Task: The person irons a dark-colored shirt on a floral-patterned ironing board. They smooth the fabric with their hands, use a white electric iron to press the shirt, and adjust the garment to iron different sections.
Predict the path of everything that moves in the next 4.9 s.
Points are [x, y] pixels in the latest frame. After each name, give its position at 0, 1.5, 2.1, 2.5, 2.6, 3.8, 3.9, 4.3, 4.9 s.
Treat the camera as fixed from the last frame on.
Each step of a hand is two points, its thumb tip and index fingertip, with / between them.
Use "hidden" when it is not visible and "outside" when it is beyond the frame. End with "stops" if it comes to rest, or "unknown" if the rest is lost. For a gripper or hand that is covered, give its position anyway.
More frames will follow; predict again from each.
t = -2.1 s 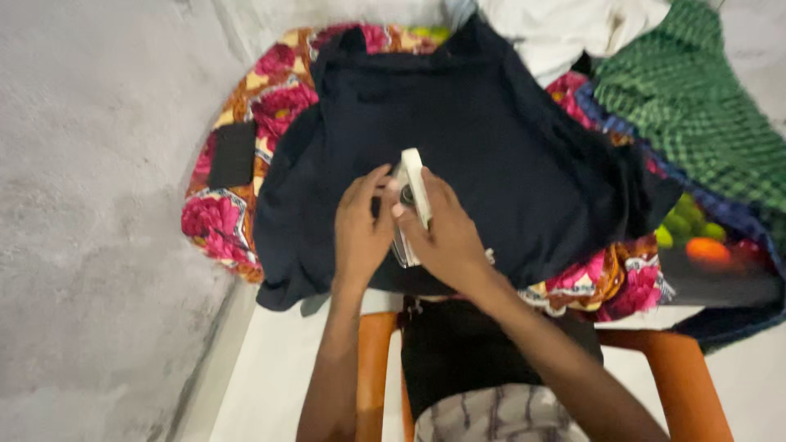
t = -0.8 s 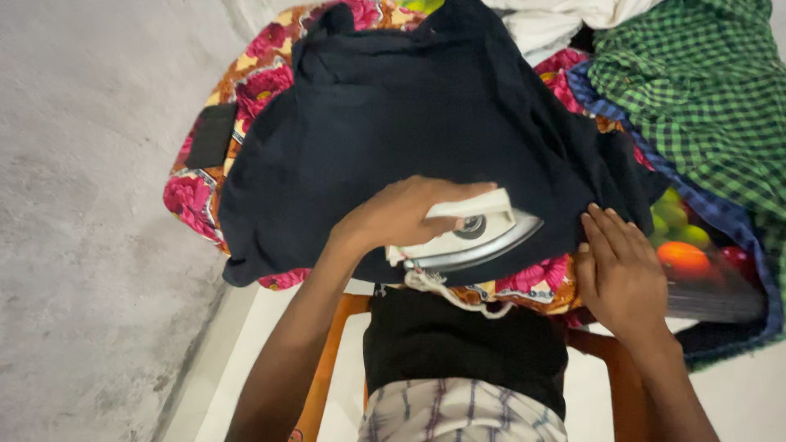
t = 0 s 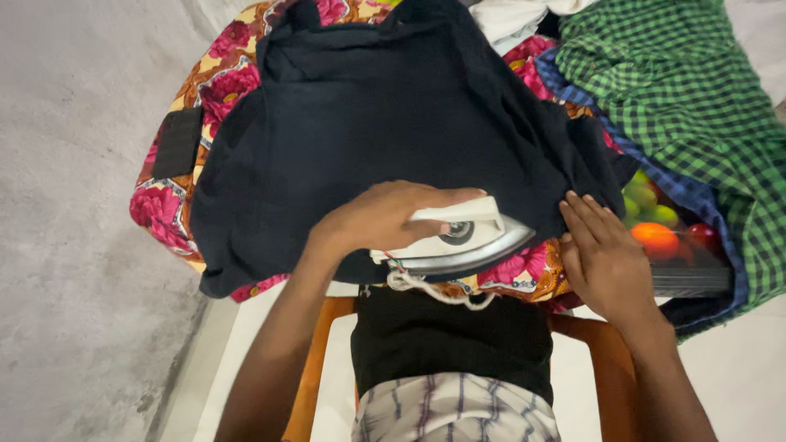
white electric iron: [453, 238] [513, 212] [505, 197] [506, 196] [499, 204] [388, 236] [378, 235] [344, 238] [262, 280]
dark navy shirt: [393, 141] [384, 146] [377, 152] [377, 141] [370, 138] [303, 177] [293, 181] [281, 181] [264, 190]
left hand: [446, 230]/[483, 189] [526, 175]/[520, 157] [514, 159]/[509, 145] [514, 159]/[503, 145] [511, 173]/[496, 158] [231, 303]/[231, 297] [230, 303]/[231, 297] [214, 307]/[223, 313] [200, 312]/[208, 324]
right hand: [568, 236]/[567, 205] [569, 231]/[567, 198] [569, 234]/[567, 200] [572, 231]/[573, 197] [577, 230]/[578, 199] [431, 232]/[423, 206] [419, 230]/[413, 204] [369, 230]/[363, 193] [267, 272]/[247, 244]

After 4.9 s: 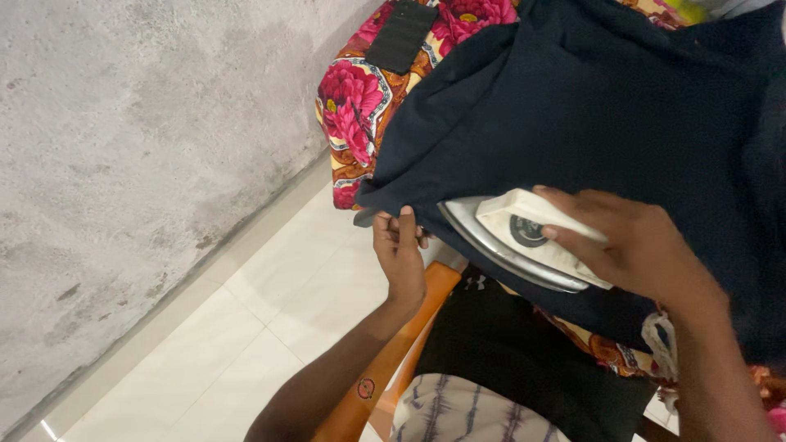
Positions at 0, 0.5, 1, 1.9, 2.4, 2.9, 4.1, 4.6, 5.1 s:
white electric iron: [531, 239] [516, 237] [538, 210] [554, 160] [547, 133] [559, 123] [653, 183] [679, 212] [684, 196]
dark navy shirt: [596, 160] [588, 158] [606, 161] [630, 188] stops
left hand: [406, 210]/[402, 225] [404, 210]/[402, 223] [407, 213]/[404, 215] [523, 183]/[516, 146] [518, 193]/[507, 150] [520, 193]/[509, 153] [518, 198]/[513, 166] stops
right hand: [551, 239]/[541, 196] [536, 230]/[532, 186] [557, 189]/[574, 154] [578, 134]/[604, 101] [569, 108]/[593, 80] [579, 101]/[606, 76] [682, 159]/[713, 149] [711, 190]/[749, 177] [706, 177]/[744, 167]

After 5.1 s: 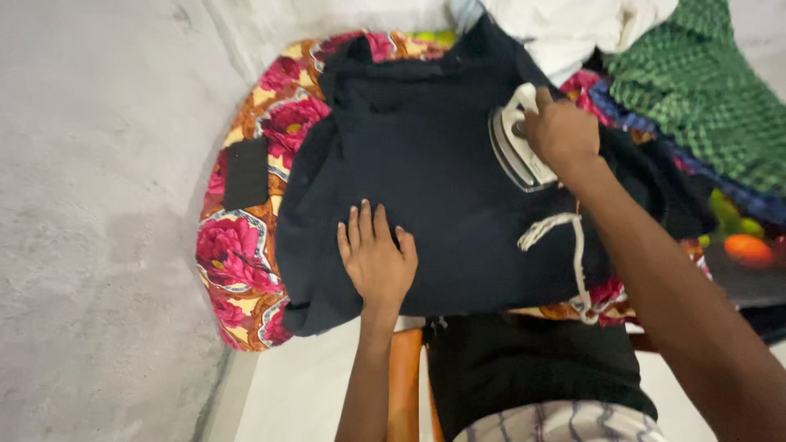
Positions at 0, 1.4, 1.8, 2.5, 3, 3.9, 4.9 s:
white electric iron: [522, 140] [489, 253] [521, 248] [572, 190] [579, 160] [624, 213] [572, 149]
right hand: [524, 119]/[544, 97] [495, 242]/[482, 203] [526, 227]/[534, 189] [582, 164]/[602, 136] [586, 134]/[611, 107] [635, 184]/[654, 149] [575, 124]/[597, 96]

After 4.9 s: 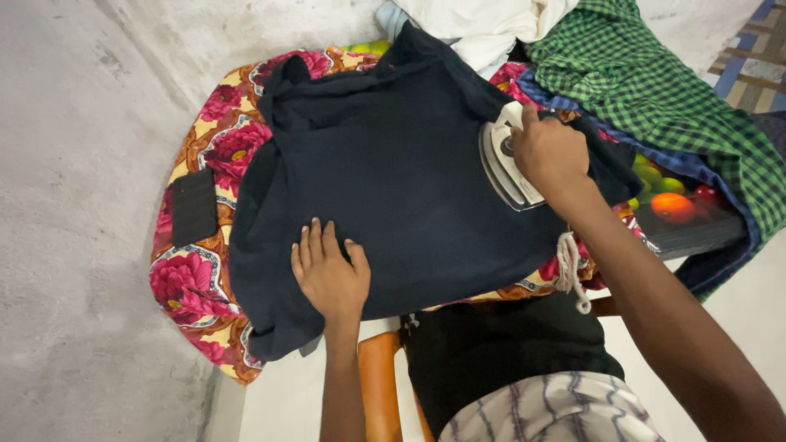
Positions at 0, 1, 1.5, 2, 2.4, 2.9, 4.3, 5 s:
white electric iron: [511, 157] [545, 253] [559, 228] [698, 129] [718, 143] [736, 193] [654, 181] [654, 181]
dark navy shirt: [405, 190] [405, 190] [405, 190] [405, 190] [405, 190] [405, 190] [409, 140] [399, 145]
left hand: [346, 242]/[329, 224] [463, 218]/[436, 191] [492, 235]/[469, 197] [488, 233]/[469, 196] [487, 233]/[468, 195] [489, 235]/[471, 196] [486, 236]/[466, 199] [482, 234]/[464, 198]
right hand: [513, 134]/[532, 108] [556, 218]/[573, 191] [573, 212]/[590, 187] [725, 152]/[734, 144] [726, 188]/[755, 180] [704, 241]/[741, 240] [544, 229]/[556, 233] [543, 225]/[554, 220]

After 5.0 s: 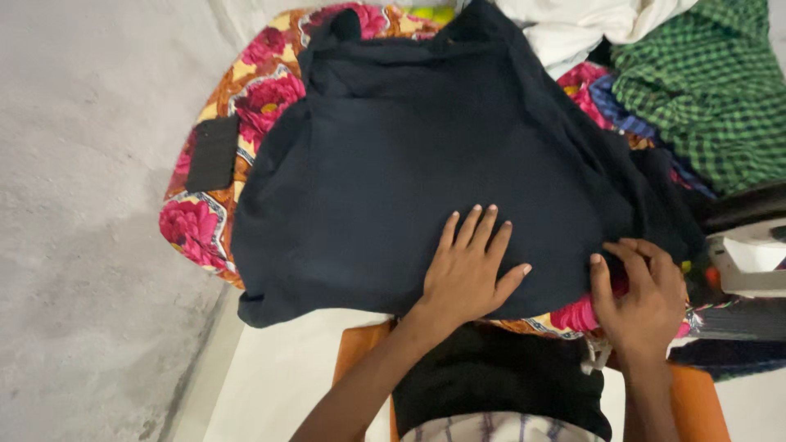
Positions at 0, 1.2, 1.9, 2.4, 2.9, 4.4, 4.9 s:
dark navy shirt: [436, 172] [436, 175] [436, 185] [430, 180] [429, 180] [435, 189] [420, 188]
left hand: [525, 268]/[505, 223] [544, 313]/[541, 269] [535, 292]/[527, 281] [551, 315]/[538, 276] [549, 298]/[542, 284] [534, 313]/[537, 308] [432, 74]/[426, 59]
right hand: [597, 259]/[611, 253] [602, 249]/[608, 249] [601, 248]/[606, 251] [598, 248]/[603, 251] [598, 246]/[602, 246] [624, 291]/[611, 269] [570, 261]/[564, 237]

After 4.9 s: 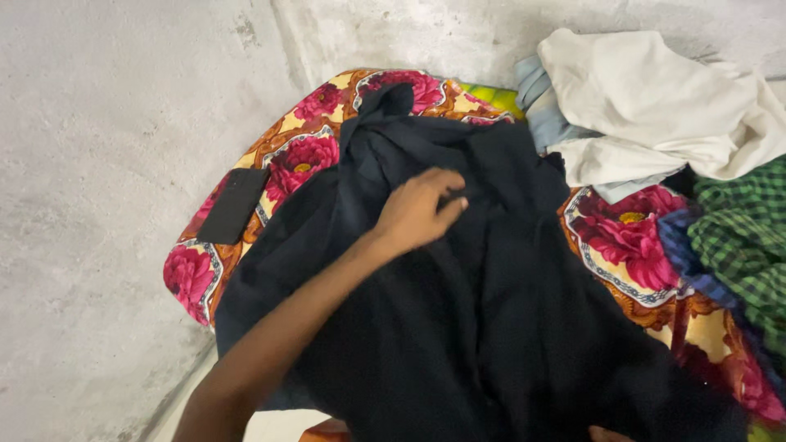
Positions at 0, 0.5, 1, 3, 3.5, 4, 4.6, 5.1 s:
dark navy shirt: [442, 295] [441, 282] [441, 280] [503, 98] [492, 33] [485, 101] [457, 72] outside
left hand: [463, 201]/[460, 184] [456, 136]/[463, 122] [474, 111]/[469, 105] outside outside outside outside outside
right hand: [606, 432]/[603, 396] [587, 398]/[592, 355] [561, 402]/[570, 344] [607, 25]/outside outside [458, 28]/outside outside outside

